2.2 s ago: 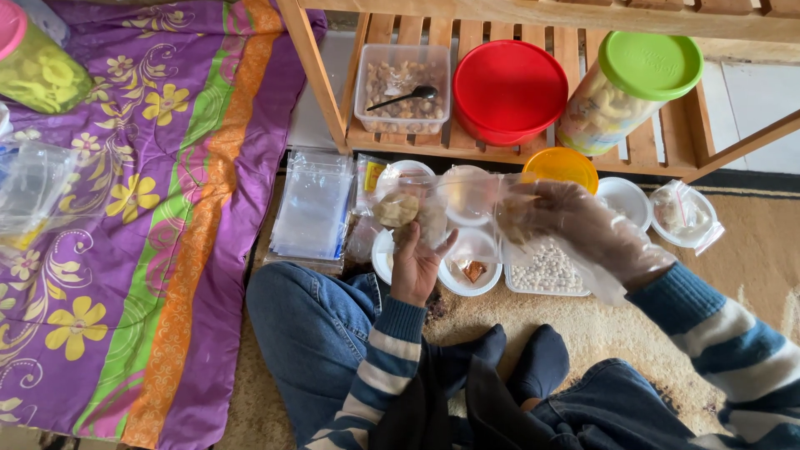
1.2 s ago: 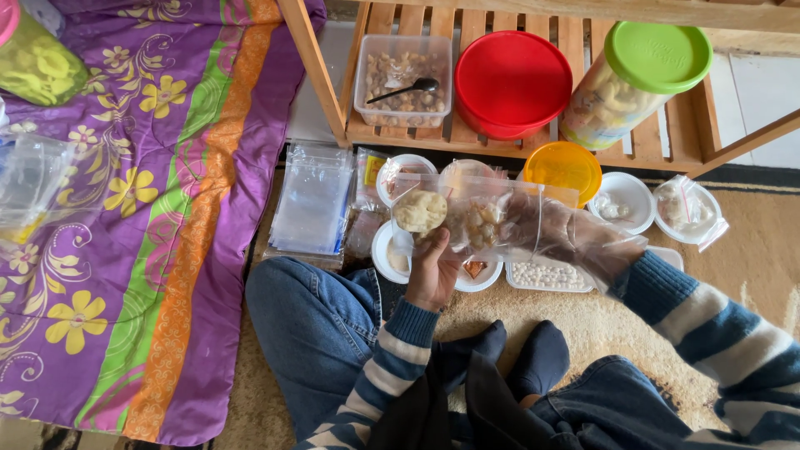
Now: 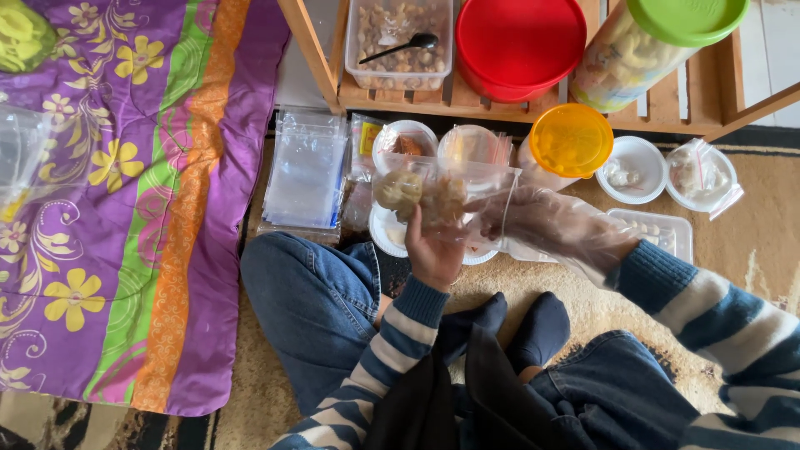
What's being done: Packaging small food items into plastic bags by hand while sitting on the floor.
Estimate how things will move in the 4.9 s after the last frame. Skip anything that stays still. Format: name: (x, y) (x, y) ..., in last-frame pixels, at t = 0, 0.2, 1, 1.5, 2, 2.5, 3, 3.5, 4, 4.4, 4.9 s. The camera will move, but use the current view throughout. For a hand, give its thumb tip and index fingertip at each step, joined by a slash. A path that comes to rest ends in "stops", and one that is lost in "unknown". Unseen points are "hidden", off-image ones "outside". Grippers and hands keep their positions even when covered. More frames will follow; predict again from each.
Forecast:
large clear zip pouch of food: (448, 196) (438, 192) (357, 190) (360, 186) (367, 186) (412, 187) (421, 185) (437, 187) (450, 183) (466, 191) (474, 197)
small packet of tan chunks: (445, 200) (438, 197) (355, 189) (360, 187) (366, 187) (409, 191) (418, 192) (433, 191) (451, 188) (456, 190) hidden
small sachet of red-brown spice: (476, 237) (476, 237) (476, 237) (473, 248) (466, 207) (505, 168) (513, 186) (513, 190) (493, 192) (469, 200) (471, 207)
left hand: (421, 206)/(429, 187) (411, 200)/(418, 184) (345, 189)/(339, 183) (350, 186)/(346, 182) (356, 189)/(354, 183) (398, 189)/(396, 181) (408, 191)/(398, 178) (427, 198)/(419, 181) (440, 201)/(437, 187) (454, 207)/(455, 186) (396, 193)/(401, 174)
right hand: (492, 209)/(481, 210) (484, 206)/(472, 203) (478, 198)/(461, 192) (480, 232)/(465, 226) (487, 199)/(477, 193) (532, 164)/(537, 161) (526, 187)/(516, 171) (526, 196)/(508, 177) (526, 198)/(507, 165) (518, 210)/(497, 176) (526, 208)/(489, 172)

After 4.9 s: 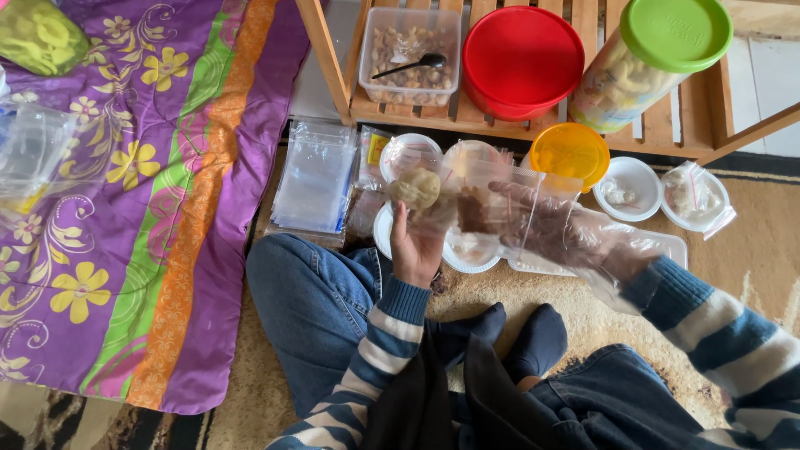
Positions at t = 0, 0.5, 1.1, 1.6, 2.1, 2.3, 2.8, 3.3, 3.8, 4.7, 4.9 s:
large clear zip pouch of food: (475, 206) (479, 211) (474, 216) (470, 220) (467, 223) (470, 224) (470, 223) (470, 220) (408, 200) (386, 196) (384, 196)
small packet of tan chunks: hidden hidden hidden hidden hidden hidden hidden hidden (410, 200) (383, 197) (382, 196)
small sachet of red-brown spice: (471, 212) (461, 223) (452, 222) (453, 224) (438, 228) (436, 230) (438, 228) hidden hidden hidden hidden
left hand: (401, 200)/(406, 183) (408, 204)/(405, 184) (413, 205)/(412, 186) (411, 206)/(410, 188) (413, 209)/(416, 194) (412, 209)/(418, 194) (416, 210)/(415, 192) (431, 213)/(421, 193) (392, 194)/(381, 200) (365, 193)/(359, 204) (364, 190)/(358, 201)
right hand: (523, 215)/(489, 183) (499, 222)/(487, 198) (471, 241)/(474, 233) (462, 244)/(467, 231) (467, 240)/(459, 243) (458, 251)/(463, 259) (460, 252)/(473, 263) (463, 244)/(481, 260) (486, 216)/(462, 216) (468, 240)/(466, 224) (472, 223)/(466, 212)

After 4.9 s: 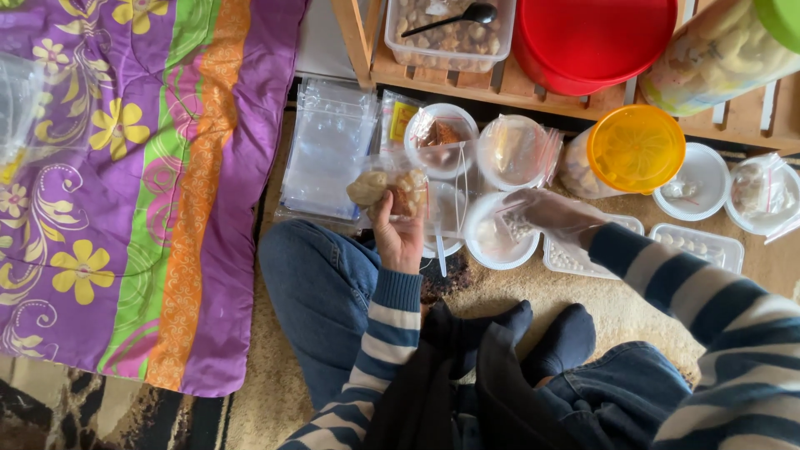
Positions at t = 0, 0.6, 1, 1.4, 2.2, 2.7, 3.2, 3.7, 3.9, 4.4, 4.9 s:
large clear zip pouch of food: (411, 191) (443, 198) (471, 202) (504, 211) (552, 215) (553, 244) (549, 231) (552, 232) (558, 236) (562, 236) (557, 232)
small packet of tan chunks: (409, 191) (436, 200) (468, 199) (499, 208) hidden hidden hidden hidden hidden hidden hidden
small packet of white balls: (516, 222) (572, 205) (576, 217) (563, 235) (588, 244) (573, 265) (554, 235) (541, 233) (549, 240) (547, 230) (552, 220)
left hand: (388, 183)/(380, 195) (416, 190)/(401, 199) (451, 201)/(394, 184) (480, 218)/(437, 189) (462, 228)/(458, 180) (464, 237)/(464, 185) (470, 228)/(464, 183) (476, 224)/(467, 186) (480, 226)/(469, 187) (493, 230)/(479, 188) (486, 227)/(477, 193)
right hand: (507, 219)/(500, 202) (571, 206)/(579, 177) (577, 234)/(571, 203) (580, 238)/(560, 203) (588, 275)/(559, 218) (602, 297)/(570, 259) (606, 236)/(576, 207) (589, 245)/(567, 224) (573, 255)/(556, 234) (584, 238)/(566, 217) (578, 237)/(564, 217)

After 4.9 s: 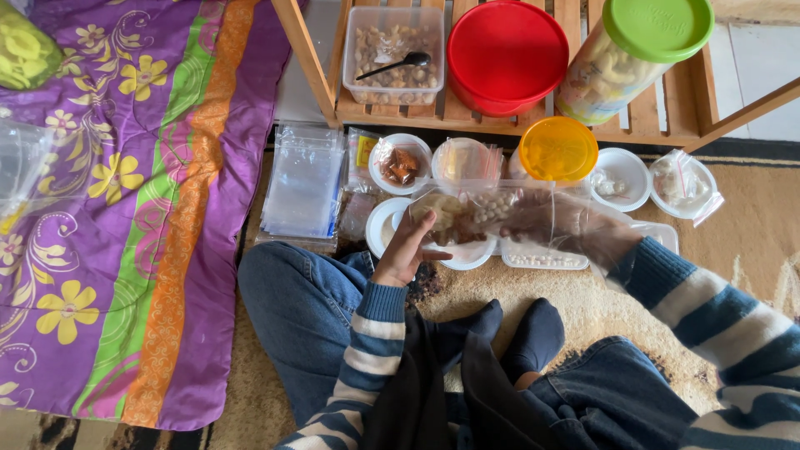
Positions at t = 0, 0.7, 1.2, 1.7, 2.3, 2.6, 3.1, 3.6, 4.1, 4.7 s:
large clear zip pouch of food: (495, 216) (486, 208) (385, 167) (396, 176) (399, 175) (413, 178) (450, 186) (458, 189) (474, 203) (481, 227)
small sachet of red-brown spice: (460, 229) (456, 225) (372, 194) (389, 198) (388, 197) (397, 202) (430, 214) (436, 218) (443, 224) (440, 235)
small packet of white balls: (490, 207) (469, 198) (373, 170) (390, 173) (386, 173) (397, 176) (433, 186) (440, 188) (453, 195) (458, 206)
small sachet of beige powder: hidden hidden (453, 236) (456, 237) (462, 200) (501, 145) (539, 162) (531, 190) (505, 200) (465, 234)
left hand: (432, 214)/(427, 194) (422, 209)/(426, 200) (338, 195)/(352, 198) (355, 199)/(368, 201) (353, 198)/(364, 198) (364, 203)/(371, 198) (392, 212)/(401, 205) (398, 212)/(403, 197) (413, 212)/(423, 199) (429, 210)/(426, 196)
right hand: (513, 218)/(501, 204) (512, 201)/(492, 196) (479, 215)/(474, 210) (426, 246)/(449, 236) (471, 199)/(470, 190) (521, 134)/(518, 133) (546, 160)/(543, 162) (547, 188)/(541, 180) (530, 195)/(512, 185) (525, 227)/(475, 212)

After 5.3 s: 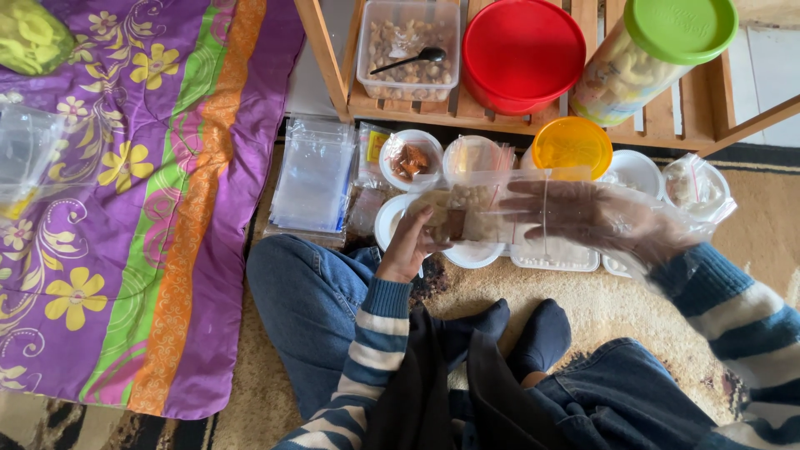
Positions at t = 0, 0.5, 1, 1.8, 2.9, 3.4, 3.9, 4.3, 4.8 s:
large clear zip pouch of food: (496, 210) (459, 163) (561, 176) (588, 213) (539, 147) (488, 148) (453, 159) (480, 153) (455, 174)
small sachet of red-brown spice: (452, 224) (490, 222) (538, 219) hidden hidden hidden hidden hidden hidden
small packet of white balls: (470, 198) (443, 174) hidden hidden (498, 165) hidden hidden hidden (427, 181)
left hand: (432, 207)/(437, 200) (403, 198)/(422, 196) (497, 224)/(462, 195) (572, 187)/(569, 176) (572, 106)/(576, 103) (492, 113)/(501, 110) (458, 127)/(475, 120) (468, 144)/(476, 137) (489, 144)/(479, 138)
right hand: (558, 202)/(511, 185) (566, 169)/(556, 147) (596, 169)/(600, 178) (656, 201)/(654, 211) (612, 115)/(617, 118) (533, 126)/(534, 116) (493, 136)/(490, 123) (488, 119)/(489, 129) (487, 128)/(503, 143)

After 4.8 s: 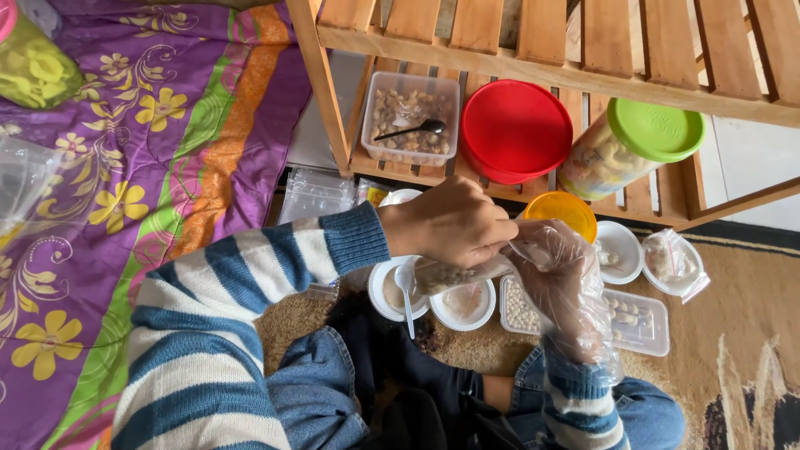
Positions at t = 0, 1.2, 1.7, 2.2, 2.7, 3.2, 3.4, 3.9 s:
large clear zip pouch of food: (465, 270) (499, 258) (484, 200) (434, 159) (525, 151) outside outside outside
small packet of white balls: (438, 274) (462, 276) hidden hidden hidden hidden outside outside
left hand: (498, 243)/(488, 237) (474, 220)/(467, 222) (465, 171)/(468, 179) (414, 128)/(421, 136) (447, 88)/(459, 88) (449, 60)/outside (433, 100)/(435, 41) (438, 130)/(447, 79)
right hand: (498, 233)/(512, 247) (572, 251)/(571, 256) (554, 225)/(552, 191) (424, 196)/(436, 154) (443, 138)/(491, 129) (550, 43)/(568, 59) outside outside

